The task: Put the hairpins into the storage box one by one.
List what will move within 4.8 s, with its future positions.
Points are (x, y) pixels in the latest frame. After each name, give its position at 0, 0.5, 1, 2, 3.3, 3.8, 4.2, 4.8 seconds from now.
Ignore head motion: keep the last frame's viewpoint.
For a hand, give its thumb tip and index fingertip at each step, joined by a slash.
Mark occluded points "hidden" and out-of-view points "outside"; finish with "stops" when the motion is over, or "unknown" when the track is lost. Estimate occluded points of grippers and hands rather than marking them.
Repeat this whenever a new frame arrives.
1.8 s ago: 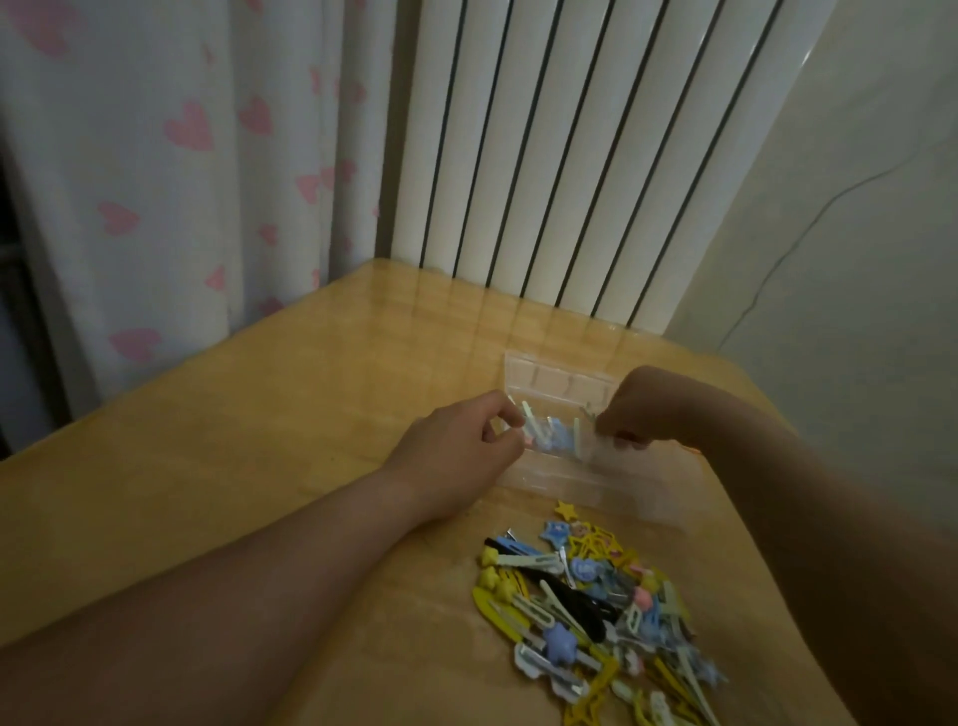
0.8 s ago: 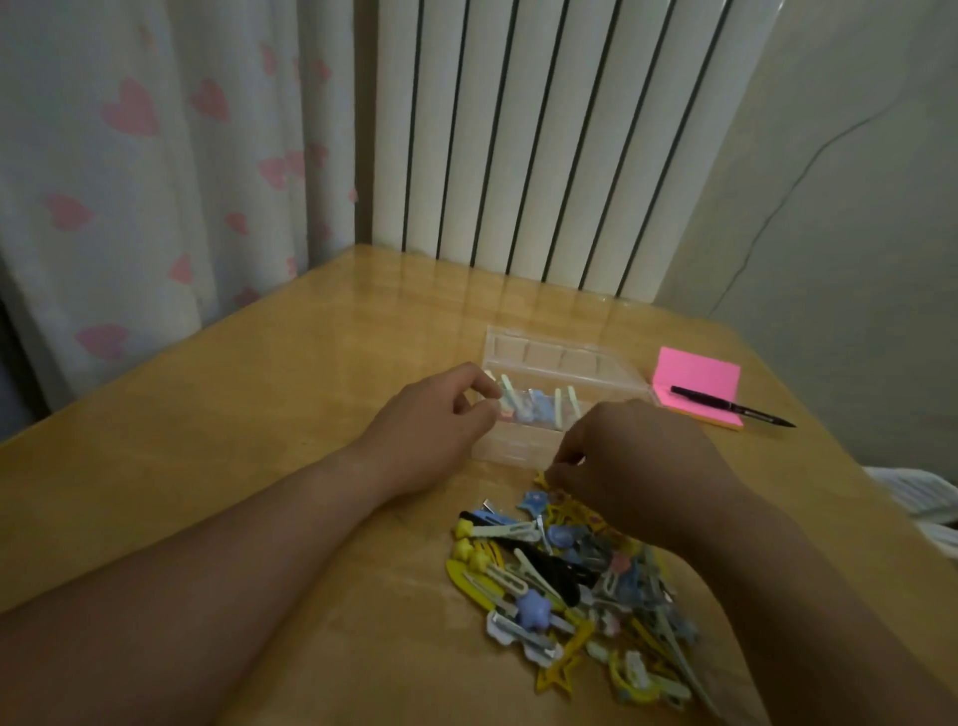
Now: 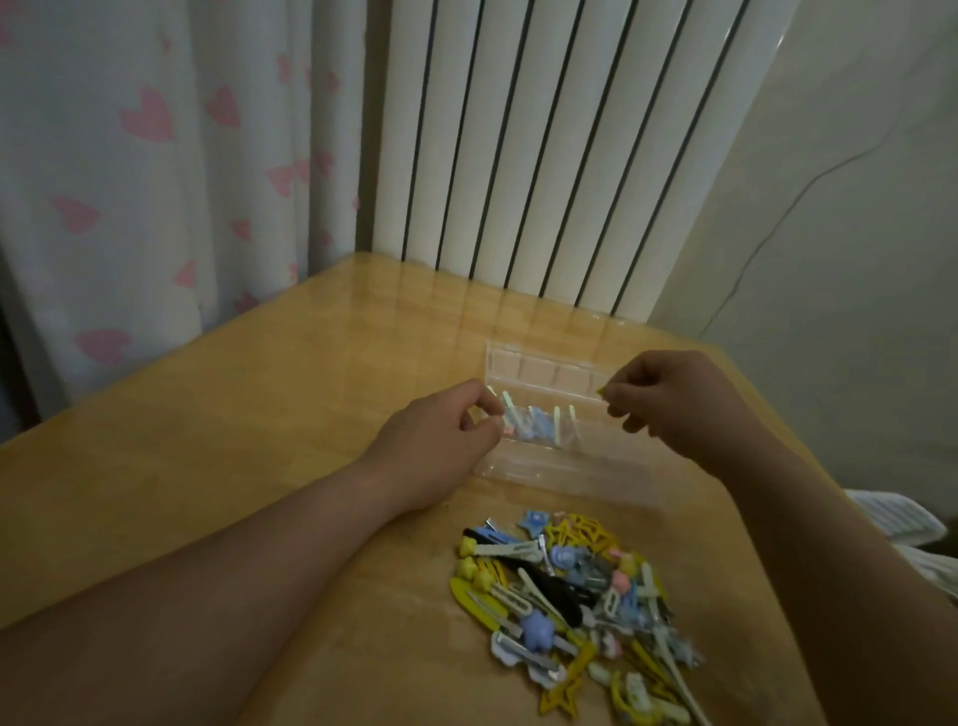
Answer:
small solid yellow star clip: (603, 392) (564, 415) (568, 439) (568, 439) (568, 439) hidden hidden hidden
yellow star snap clip: (594, 536) (594, 536) (594, 536) hidden (618, 416) (560, 413) (564, 431) (564, 431)
right hand: (609, 390)/(612, 398) (563, 410)/(580, 420) (596, 440)/(608, 459) (601, 517)/(565, 492) (626, 417)/(631, 421) (568, 411)/(562, 415) (621, 405)/(611, 411) (553, 537)/(543, 513)

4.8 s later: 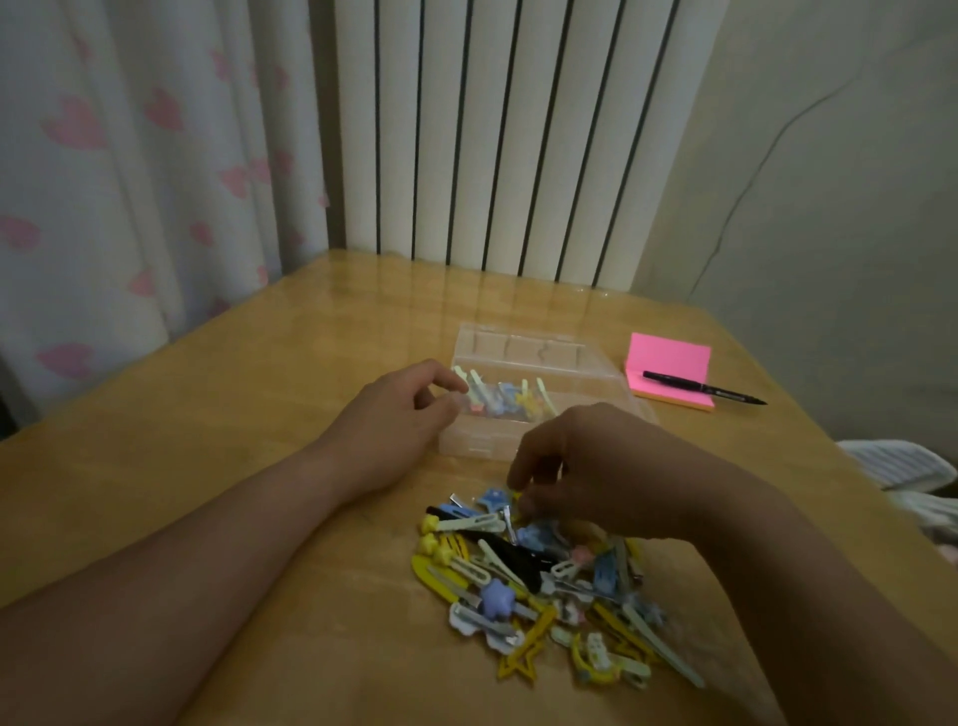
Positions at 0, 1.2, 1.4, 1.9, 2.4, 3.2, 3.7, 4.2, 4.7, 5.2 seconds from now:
yellow star snap clip: (519, 493) (527, 399) stops
blue star snap clip: (493, 500) (493, 500) (493, 500) (493, 500) (491, 494) (572, 363) (561, 395) stops
tiny pale claw clip: hidden (530, 484) (530, 484) (530, 484) (530, 484) (530, 484) (530, 484) (524, 488) (517, 492) (556, 429)
yellow open star clip: hidden hidden hidden hidden hidden hidden hidden (522, 500) (516, 487) (511, 474)
right hand: (516, 506)/(508, 484) (548, 364)/(541, 368) (568, 366)/(558, 367) (492, 480)/(475, 461) (477, 504)/(475, 480) (574, 359)/(580, 358) (570, 381)/(573, 381) (536, 475)/(516, 462) (522, 485)/(535, 477) (521, 493)/(538, 486)

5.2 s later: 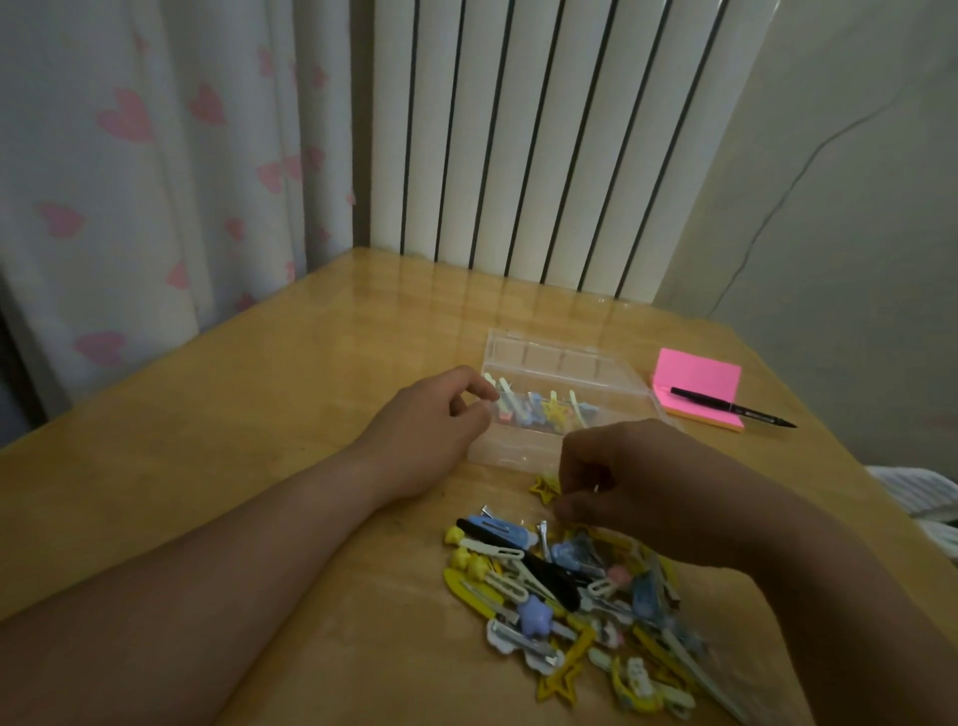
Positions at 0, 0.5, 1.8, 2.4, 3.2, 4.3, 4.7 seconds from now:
tiny pale claw clip: (590, 445) (627, 389) hidden hidden hidden hidden hidden
yellow teardrop snap clip: hidden (564, 491) (560, 486) (598, 401) (612, 399) (607, 420) (607, 420)
right hand: (556, 508)/(573, 502) (629, 388)/(627, 386) (551, 483)/(547, 476) (608, 409)/(605, 411) (627, 402)/(624, 405) (543, 482)/(555, 482) (554, 485)/(581, 487)

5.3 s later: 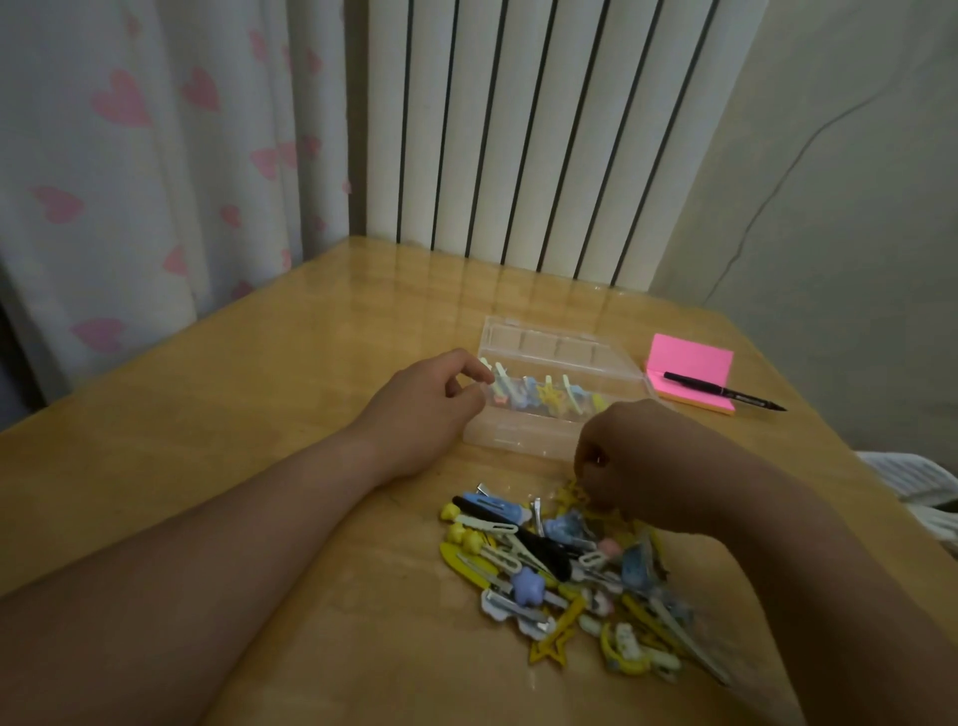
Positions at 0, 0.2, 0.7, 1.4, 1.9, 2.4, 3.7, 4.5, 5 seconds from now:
yellow open star clip: (570, 493) (572, 491) (587, 422) (615, 397) (614, 401) (614, 406) (614, 406) (614, 406) hidden
small yellow star clip: (565, 497) (565, 497) (565, 497) (565, 497) (565, 497) (563, 501) (632, 381) (623, 413) (623, 413)
right hand: (587, 471)/(589, 486) (578, 475)/(567, 464) (599, 415)/(587, 427) (613, 390)/(627, 391) (579, 461)/(573, 457) (565, 490)/(569, 490) (637, 379)/(638, 386) (652, 380)/(644, 384) (585, 465)/(585, 463)

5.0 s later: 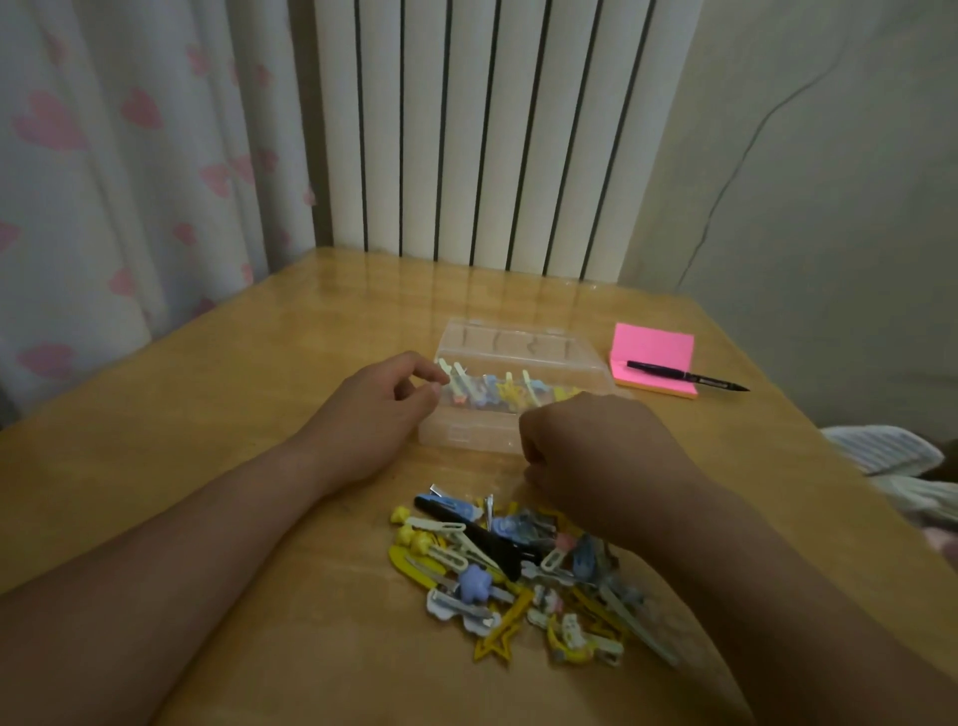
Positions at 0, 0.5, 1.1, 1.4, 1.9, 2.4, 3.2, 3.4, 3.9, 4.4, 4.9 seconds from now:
pink flower hair clip: (564, 542) (564, 542) (564, 542) (564, 542) (560, 542) (599, 416) (591, 388) (589, 388) (590, 397) (592, 411) (592, 411)
long yellow alligator clip: (603, 522) (603, 522) (603, 522) (603, 522) (603, 522) (603, 522) (603, 522) (603, 522) (603, 522) (603, 524) (601, 455)
left hand: (436, 380)/(450, 380) (437, 381)/(447, 380) (437, 381)/(447, 381) (444, 379)/(451, 377) (450, 393)/(443, 393) (443, 399)/(431, 423) stops
right hand: (539, 457)/(539, 456) (545, 478)/(522, 448) (518, 365)/(505, 356) (584, 371)/(568, 367) (561, 547)/(550, 517) (613, 427)/(598, 433) (587, 384)/(606, 384) (585, 385)/(612, 384) (588, 419)/(587, 436) (598, 516)/(591, 501) (601, 443)/(597, 445)

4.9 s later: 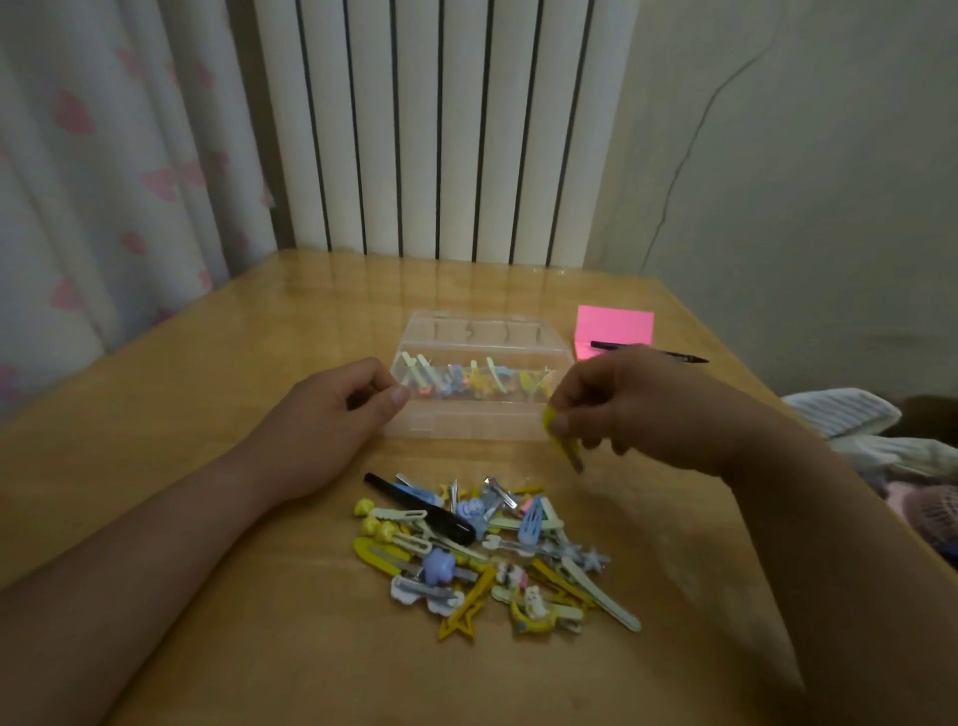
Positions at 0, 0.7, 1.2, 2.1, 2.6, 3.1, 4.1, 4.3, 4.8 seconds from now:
long yellow alligator clip: (560, 433) (525, 351) (525, 372) (525, 374) (525, 374) (525, 374) hidden hidden hidden
pale blue metal alligator clip: (500, 494) (500, 494) (500, 494) (500, 494) (493, 495) (494, 461) (519, 373) (520, 381) (520, 381)
right hand: (558, 421)/(555, 423) (533, 349)/(533, 339) (537, 354)/(530, 356) (490, 470)/(491, 448) (489, 501)/(490, 488) (505, 459)/(495, 445) (519, 364)/(531, 362) (526, 338)/(536, 342) (506, 489)/(506, 477)

